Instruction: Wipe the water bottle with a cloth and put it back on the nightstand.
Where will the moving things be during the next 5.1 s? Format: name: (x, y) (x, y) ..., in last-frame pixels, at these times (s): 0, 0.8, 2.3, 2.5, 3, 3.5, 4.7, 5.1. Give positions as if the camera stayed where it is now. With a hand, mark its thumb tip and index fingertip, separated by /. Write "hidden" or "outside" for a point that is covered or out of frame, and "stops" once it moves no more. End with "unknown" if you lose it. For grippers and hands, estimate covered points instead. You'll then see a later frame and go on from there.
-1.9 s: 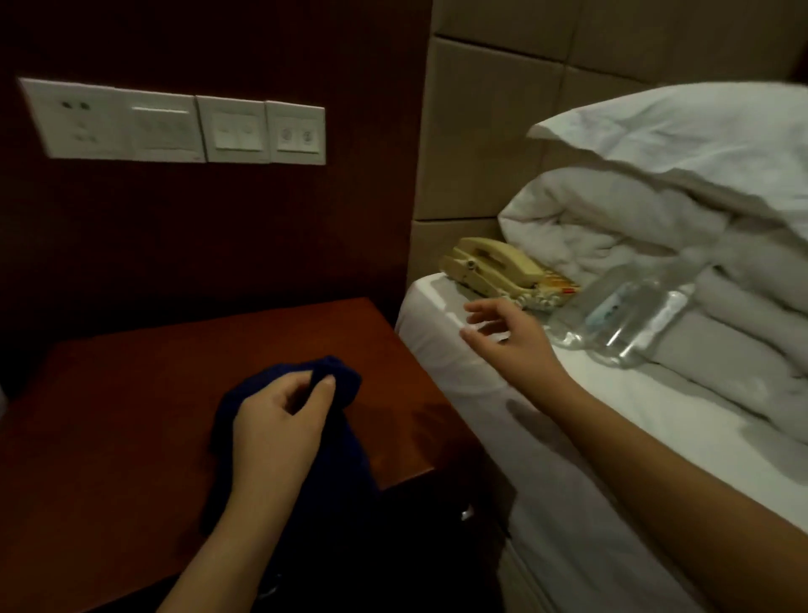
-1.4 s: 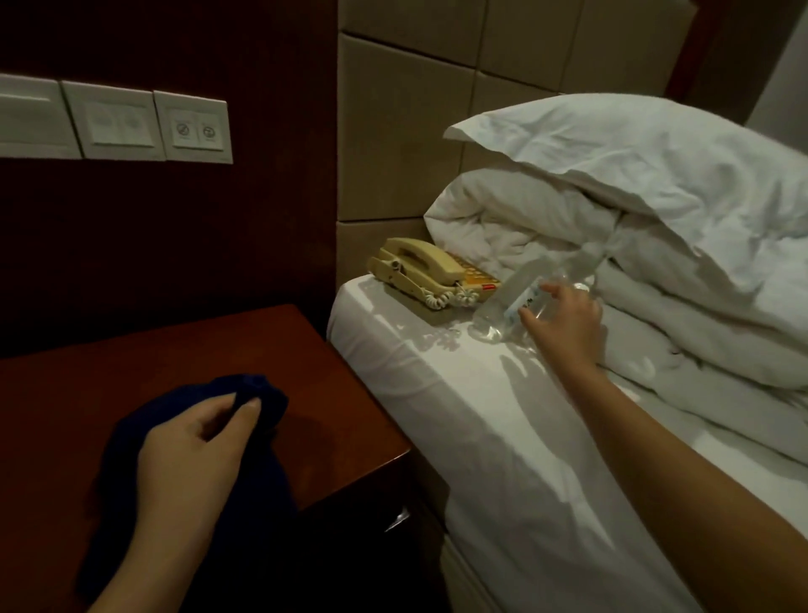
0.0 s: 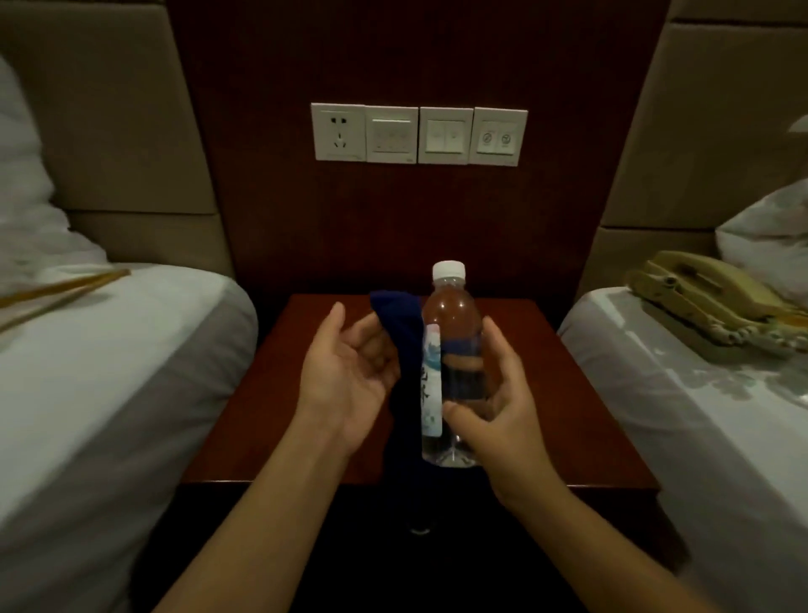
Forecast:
dark blue cloth: (403, 379) (422, 359) (404, 366) (398, 367) (417, 362) (408, 368) (469, 418) (466, 419)
clear water bottle with white cap: (451, 369) (425, 359) (410, 376) (407, 378) (430, 350) (420, 360) (516, 260) (514, 268)
left hand: (358, 303)/(400, 307) (446, 354)/(428, 348) (422, 370)/(412, 349) (417, 371)/(412, 353) (458, 361)/(406, 325) (446, 374)/(403, 338) (457, 400)/(426, 367) (457, 403)/(425, 366)
right hand: (437, 409)/(480, 318) (416, 407)/(463, 310) (417, 324)/(431, 272) (405, 317)/(395, 289) (409, 279)/(446, 245) (415, 341)/(420, 294) (501, 245)/(536, 225) (496, 263)/(532, 234)

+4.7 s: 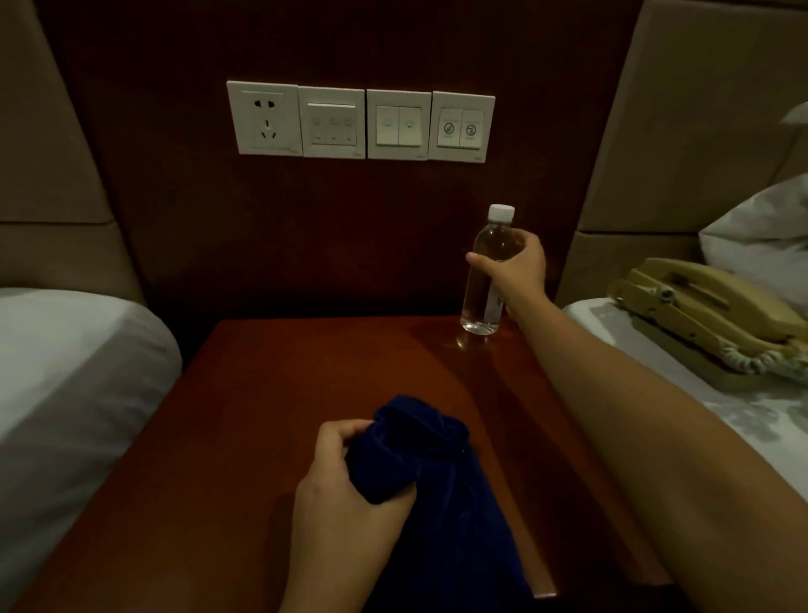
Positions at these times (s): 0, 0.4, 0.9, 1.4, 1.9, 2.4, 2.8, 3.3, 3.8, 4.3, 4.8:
dark blue cloth: (439, 499) (436, 502) (438, 507) (484, 519) (531, 510) (507, 507) (378, 455) (298, 555) (307, 531) (323, 499) (330, 509)
clear water bottle with white cap: hidden hidden outside outside outside outside (509, 416) (371, 472) (360, 454) (334, 475) (334, 445)
left hand: (422, 471)/(379, 429) (422, 475)/(377, 428) (419, 468)/(373, 429) (482, 460)/(431, 417) (517, 459)/(471, 412) (470, 421)/(444, 400) (286, 332)/(281, 334) (284, 512)/(307, 448) (254, 477)/(283, 433) (325, 438)/(328, 410) (334, 457)/(276, 389)
right hand: (470, 256)/(509, 231) (465, 277)/(505, 242) (550, 278)/(611, 235) outside outside outside (471, 457)/(569, 334) (356, 519)/(413, 396) (337, 519)/(398, 384) (319, 569)/(365, 406) (332, 406)/(364, 326)

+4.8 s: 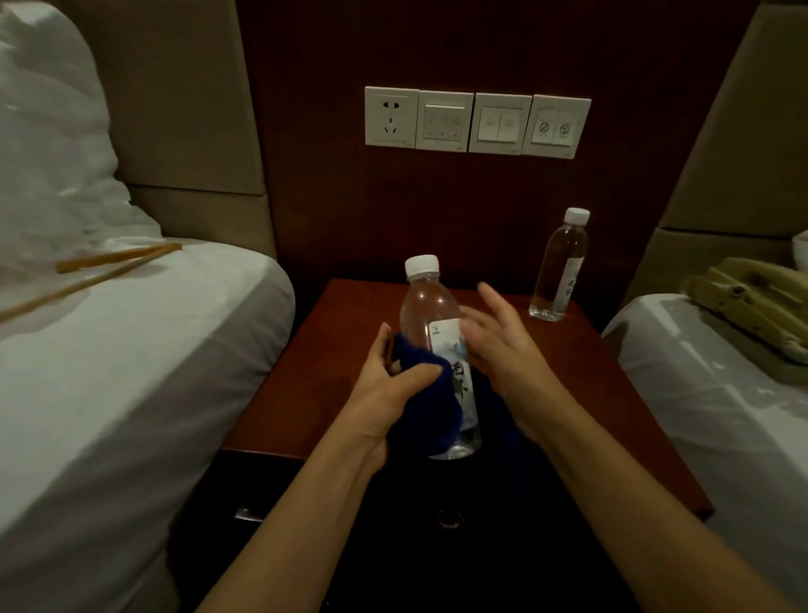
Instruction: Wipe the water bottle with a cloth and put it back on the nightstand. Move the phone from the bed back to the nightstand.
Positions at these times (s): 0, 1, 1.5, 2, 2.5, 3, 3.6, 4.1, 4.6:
dark blue cloth: (429, 407) (435, 371) (495, 428) (490, 421) (480, 415) (484, 424) (473, 436) outside hidden
clear water bottle with white cap: (441, 359) (491, 321) (497, 259) (503, 260) (492, 259) stops
left hand: (439, 368)/(393, 324) (466, 390)/(378, 297) (459, 389)/(443, 334) (464, 387)/(428, 332) (464, 390)/(425, 331) (461, 384)/(408, 332) (460, 395)/(450, 368) outside/(459, 600) (450, 579)/(440, 553)
right hand: (453, 323)/(468, 280) (450, 341)/(497, 297) (464, 274)/(514, 233) (478, 267)/(518, 238) (469, 266)/(508, 241) (476, 288)/(533, 247) (485, 501)/(469, 392) outside/(476, 611) outside/(476, 575)

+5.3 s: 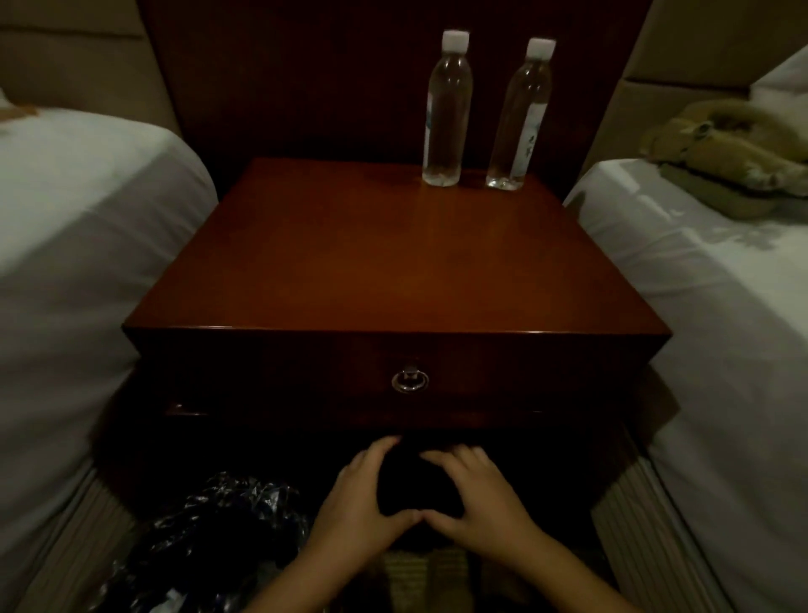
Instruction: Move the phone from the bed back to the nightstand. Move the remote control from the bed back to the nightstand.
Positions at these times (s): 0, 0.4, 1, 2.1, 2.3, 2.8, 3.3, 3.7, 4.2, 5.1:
beige and orange corded telephone: (730, 152) (730, 152) (730, 152) (751, 159) (750, 154) (732, 138) (600, 188) (405, 224) (310, 186) (303, 199)
right hand: (417, 508)/(417, 447) (526, 407)/(519, 341) (789, 177)/outside (784, 168)/outside (796, 157)/outside (771, 148)/(798, 97) (712, 125)/(731, 103) (454, 183)/(455, 169) (348, 150)/(344, 148) (307, 159)/(357, 139)

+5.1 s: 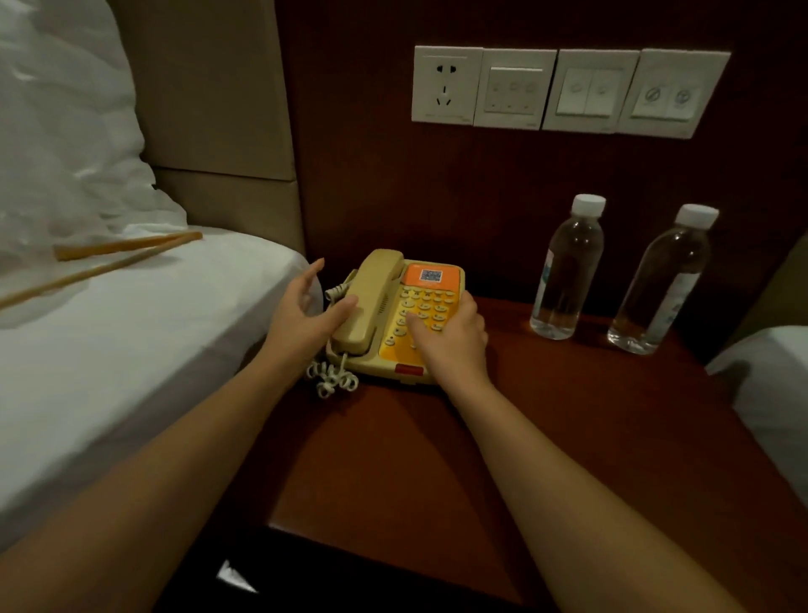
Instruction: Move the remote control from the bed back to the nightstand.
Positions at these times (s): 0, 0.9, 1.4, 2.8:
beige and orange corded telephone: (399, 316) (382, 306) stops
grey-green remote control: outside outside outside (506, 374)
white remote control with screen: outside outside outside (597, 391)
left hand: (357, 293)/(323, 258) outside outside (540, 427)/(538, 389)
right hand: (410, 309)/(463, 285) outside outside (542, 391)/(600, 372)

